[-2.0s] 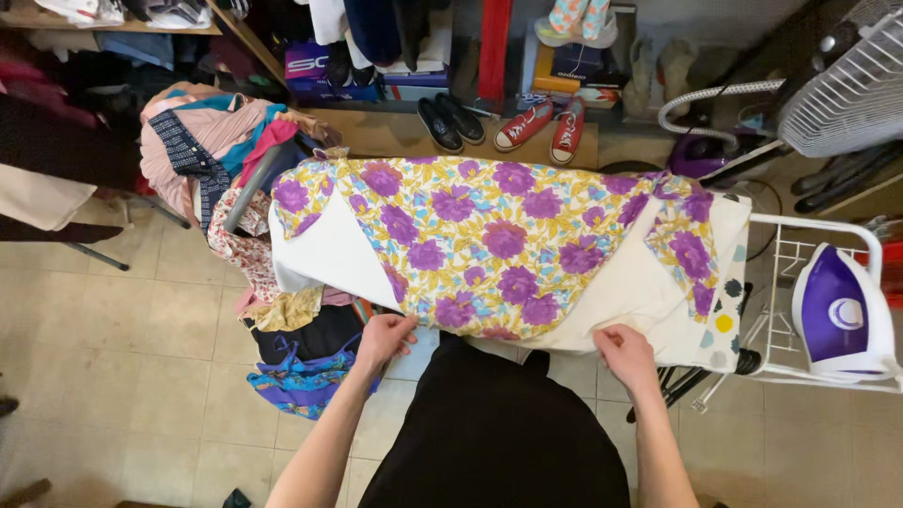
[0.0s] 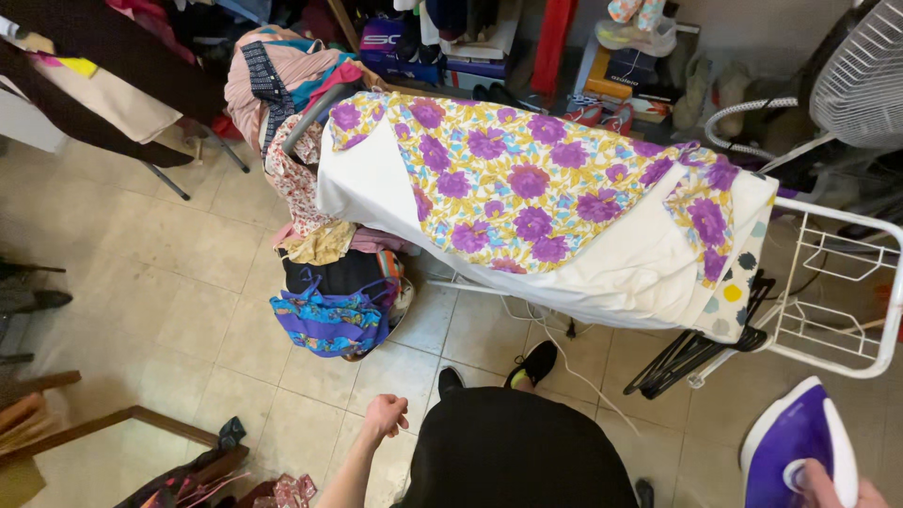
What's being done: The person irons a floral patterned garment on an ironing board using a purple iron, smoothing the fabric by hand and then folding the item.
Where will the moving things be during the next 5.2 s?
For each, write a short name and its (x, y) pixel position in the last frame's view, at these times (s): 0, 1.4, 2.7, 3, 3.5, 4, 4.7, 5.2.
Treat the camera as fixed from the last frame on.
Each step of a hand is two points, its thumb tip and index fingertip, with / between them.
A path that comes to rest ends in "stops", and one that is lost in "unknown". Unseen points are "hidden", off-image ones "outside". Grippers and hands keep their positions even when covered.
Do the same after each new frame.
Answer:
purple and white iron: (799, 454) (526, 216) (542, 181) (553, 180) (607, 174) (621, 182) stops
left hand: (403, 406)/(406, 414) (450, 252)/(427, 253) (461, 254)/(452, 258) stops
right hand: (792, 465)/(796, 488) (517, 203)/(536, 201) (546, 177)/(566, 173) (562, 173)/(579, 166) (617, 164)/(639, 160) (630, 169)/(650, 159) (644, 163)/(664, 159) (632, 168)/(654, 159)

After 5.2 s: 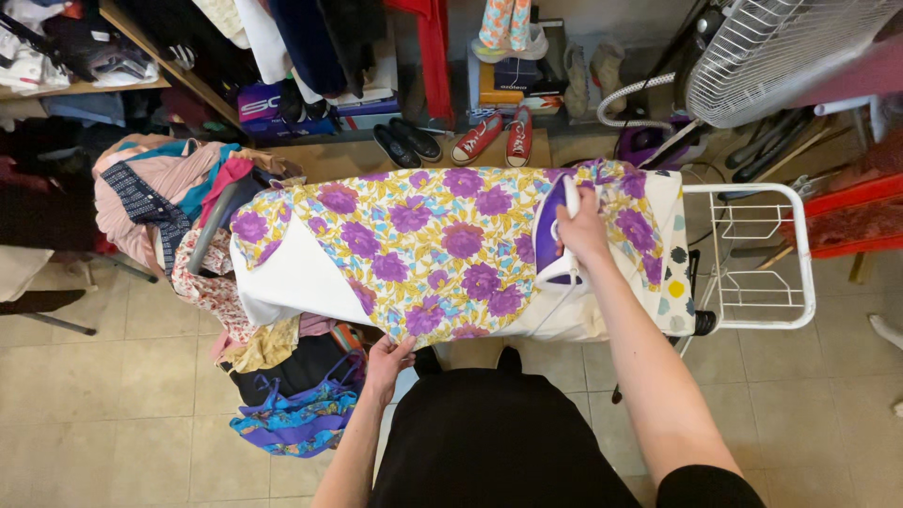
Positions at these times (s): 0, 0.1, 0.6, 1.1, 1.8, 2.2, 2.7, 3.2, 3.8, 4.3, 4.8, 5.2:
purple and white iron: (557, 230) (559, 229) (559, 230) (530, 259) (493, 277) (483, 278) (464, 293) (441, 302) (424, 310) (427, 330) stops
purple and yellow floral garment: (453, 244) (453, 244) (450, 243) (447, 239) (439, 239) (437, 240) (443, 241) (436, 242) (432, 245) stops
left hand: (417, 336)/(410, 339) (418, 335)/(410, 338) (421, 335)/(413, 340) (413, 334)/(406, 338) (416, 334)/(408, 339) (415, 334)/(403, 340) (380, 315)/(383, 326) (371, 317)/(376, 324) (370, 318)/(375, 325) (371, 322)/(374, 323) (419, 347)/(414, 345) (415, 349)/(411, 351)
right hand: (558, 209)/(574, 192) (560, 209)/(577, 193) (557, 217)/(571, 198) (521, 241)/(532, 218) (485, 267)/(482, 241) (475, 271)/(472, 245) (451, 291)/(444, 263) (429, 303)/(416, 275) (417, 312)/(400, 289) (420, 329)/(400, 310) (418, 324)/(401, 299) (418, 327)/(398, 310)

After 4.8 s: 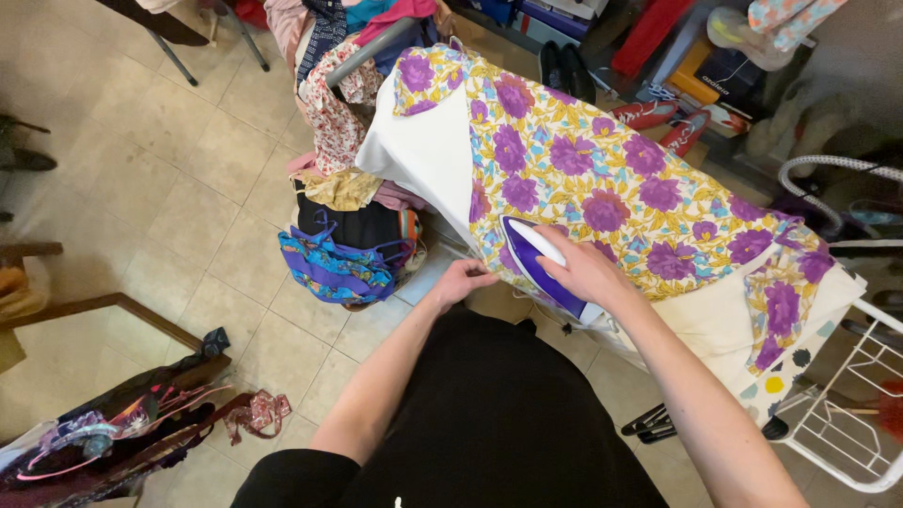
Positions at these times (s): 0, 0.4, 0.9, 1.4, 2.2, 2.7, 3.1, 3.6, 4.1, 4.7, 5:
purple and white iron: (547, 268) (543, 270) (540, 262) (555, 213) (541, 237) (548, 229) (548, 224) (574, 186) (545, 160) (519, 126) (510, 117)
purple and yellow floral garment: (594, 205) (592, 204) (590, 201) (587, 196) (588, 193) (588, 188) (589, 185) (589, 177) (583, 167) (575, 167) (575, 165)
left hand: (498, 279)/(493, 274) (495, 279)/(489, 278) (495, 277)/(490, 277) (497, 282)/(493, 281) (476, 235)/(473, 240) (472, 200)/(465, 208) (472, 177)/(465, 193) (472, 77)/(470, 91) (460, 81)/(460, 89) stops
right hand: (540, 264)/(534, 230) (537, 267)/(523, 238) (535, 262)/(517, 236) (549, 204)/(549, 174) (537, 237)/(525, 208) (541, 223)/(537, 194) (539, 223)/(538, 189) (569, 171)/(580, 148) (537, 152)/(538, 126) (515, 110)/(520, 89) (502, 97)/(514, 80)

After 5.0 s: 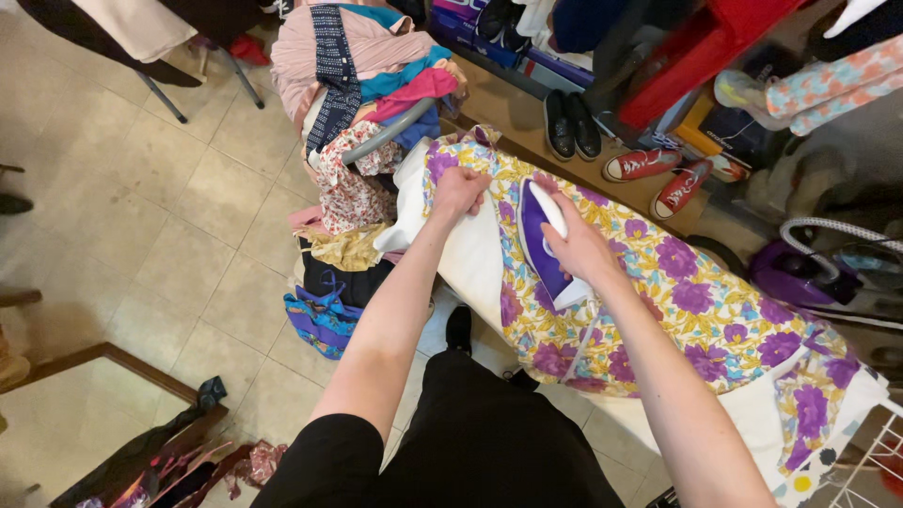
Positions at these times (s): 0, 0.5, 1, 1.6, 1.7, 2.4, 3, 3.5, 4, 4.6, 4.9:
purple and white iron: (547, 241) (540, 223) (545, 226) (533, 294) (533, 297) (569, 349) (645, 399) (631, 434) (596, 424) (579, 412) (577, 411)
purple and yellow floral garment: (614, 292) (611, 289) (608, 289) (619, 307) (620, 307) (634, 315) (636, 314) (630, 317) stops
left hand: (484, 182)/(486, 189) (484, 183)/(485, 188) (484, 182)/(485, 186) (484, 178)/(483, 187) (483, 178)/(483, 186) (508, 260)/(496, 269) (541, 370)/(530, 356) (520, 370)/(507, 368) (510, 362)/(506, 352) (500, 333)/(498, 339) (499, 331)/(495, 335)
right hand: (541, 226)/(550, 201) (531, 210)/(540, 182) (538, 212)/(545, 185) (526, 289)/(525, 256) (527, 293)/(528, 258) (562, 341)/(573, 310) (648, 391)/(663, 363) (621, 424)/(632, 386) (590, 419)/(585, 377) (578, 412)/(562, 373) (576, 417)/(557, 380)

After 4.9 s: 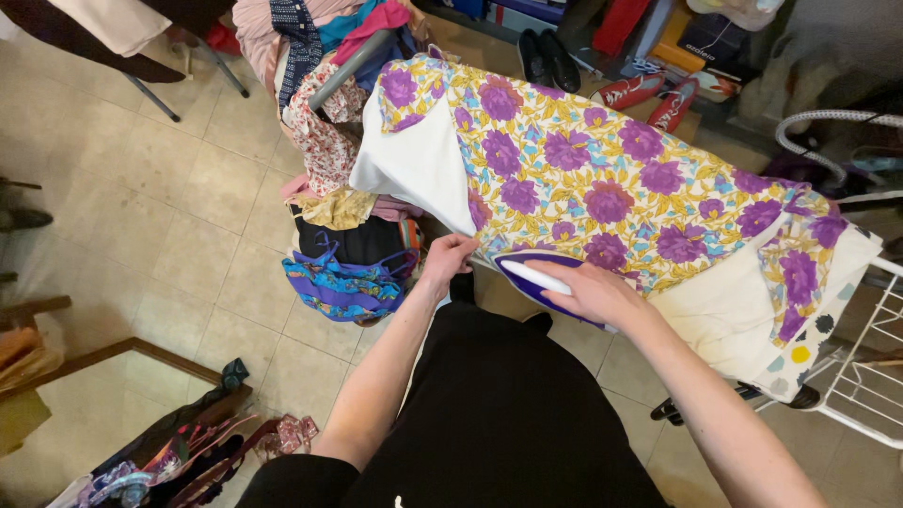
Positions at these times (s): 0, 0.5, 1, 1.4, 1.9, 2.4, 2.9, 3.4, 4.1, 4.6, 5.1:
purple and white iron: (550, 285) (561, 280) (625, 264) (673, 264) (699, 239) (707, 274) (731, 247) (742, 232) (700, 219) (714, 237) (689, 240)
left hand: (478, 240)/(476, 246) (475, 244)/(472, 252) (485, 247)/(481, 256) (540, 279)/(531, 285) (529, 285)/(518, 290) (591, 311)/(583, 298) (594, 310)/(592, 310) (620, 327)/(609, 321) (549, 329)/(541, 333) (532, 326)/(527, 330) (477, 273)/(468, 263)
right hand: (549, 290)/(529, 259) (559, 278)/(543, 248) (622, 252)/(627, 222) (679, 250)/(700, 226) (735, 213)/(762, 210) (713, 262)/(737, 235) (763, 231)/(780, 212) (778, 208)/(796, 189) (736, 196)/(765, 183) (750, 216)/(780, 207) (719, 219)/(742, 201)

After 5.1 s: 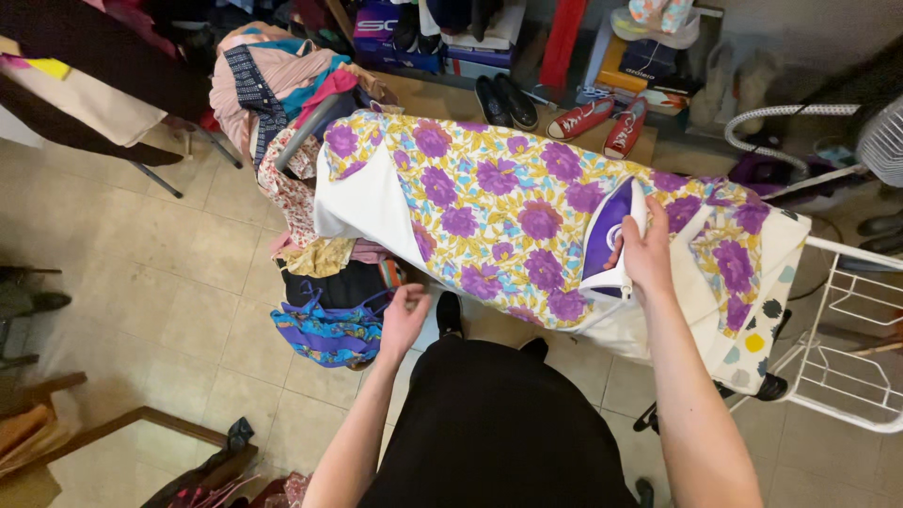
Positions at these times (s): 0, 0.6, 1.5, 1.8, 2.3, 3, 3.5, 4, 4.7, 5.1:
purple and white iron: (612, 240) (574, 244) (548, 264) (539, 265) (527, 276) (449, 236) (455, 217) (468, 201) (461, 203) (485, 207)
left hand: (428, 297)/(422, 289) (427, 256)/(425, 260) (403, 317)/(405, 323) (405, 379)/(408, 386) (386, 338)/(392, 345) (381, 345)/(385, 353) (349, 338)/(354, 346) (347, 327)/(351, 338) (385, 329)/(382, 339) (385, 343)/(386, 351)
right hand: (632, 217)/(653, 198) (582, 230)/(586, 201) (549, 252)/(543, 219) (540, 255)/(539, 221) (531, 259)/(534, 229) (455, 217)/(476, 194) (464, 196)/(493, 177) (475, 178)/(500, 157) (460, 185)/(474, 162) (489, 187)/(508, 167)

